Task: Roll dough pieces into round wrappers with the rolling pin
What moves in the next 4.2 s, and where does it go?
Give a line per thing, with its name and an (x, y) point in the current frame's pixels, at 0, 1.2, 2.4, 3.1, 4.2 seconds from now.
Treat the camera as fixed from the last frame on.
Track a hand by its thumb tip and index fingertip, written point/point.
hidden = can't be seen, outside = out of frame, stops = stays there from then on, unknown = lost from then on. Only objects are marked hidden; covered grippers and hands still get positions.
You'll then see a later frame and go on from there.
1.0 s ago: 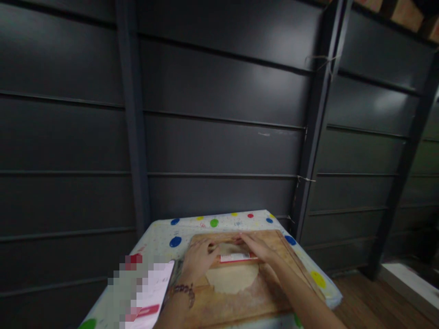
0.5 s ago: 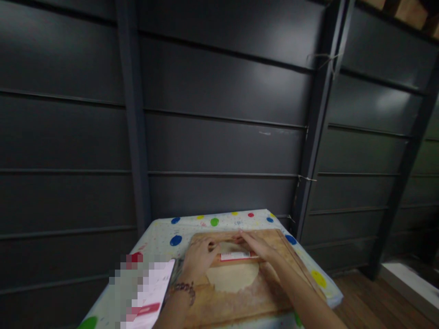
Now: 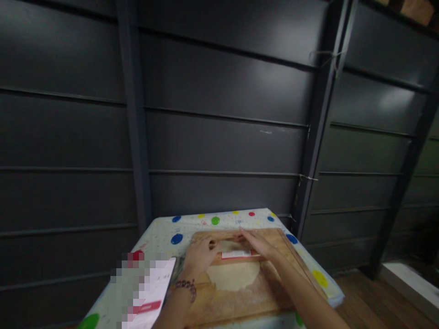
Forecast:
wooden rolling pin with red and white label: (236, 257) (234, 253) (231, 247) (231, 246) (235, 257)
left hand: (216, 244)/(218, 244) (215, 238)/(215, 240) (213, 224)/(212, 228) (213, 221)/(212, 225) (217, 246)/(221, 243)
right hand: (241, 230)/(234, 240) (242, 224)/(234, 233) (233, 226)/(234, 231) (232, 226)/(233, 230) (238, 247)/(234, 241)

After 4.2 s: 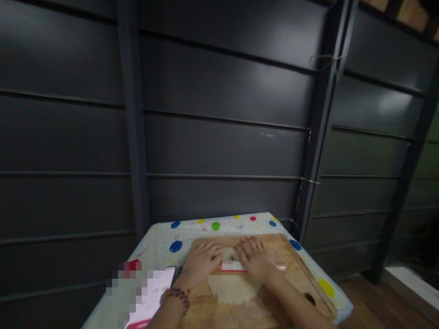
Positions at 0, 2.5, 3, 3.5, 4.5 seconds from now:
wooden rolling pin with red and white label: (237, 266) (226, 276) (235, 277) (235, 274) (235, 286)
left hand: (218, 254)/(223, 251) (216, 261)/(225, 257) (225, 272)/(213, 263) (218, 278)/(223, 255) (220, 275)/(224, 260)

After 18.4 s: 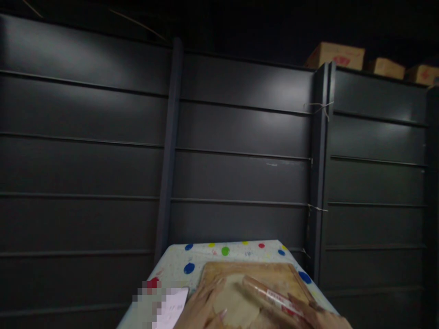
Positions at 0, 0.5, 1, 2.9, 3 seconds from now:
wooden rolling pin with red and white label: hidden (239, 296) (233, 307) (234, 294) (235, 293)
left hand: (220, 311)/(224, 281) (223, 276)/(227, 258) (233, 274)/(231, 260) (231, 267)/(228, 260) (231, 267)/(228, 259)

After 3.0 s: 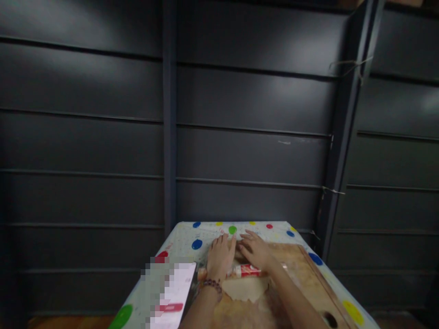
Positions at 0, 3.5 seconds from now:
right hand: (240, 247)/(238, 246) (245, 248)/(247, 238)

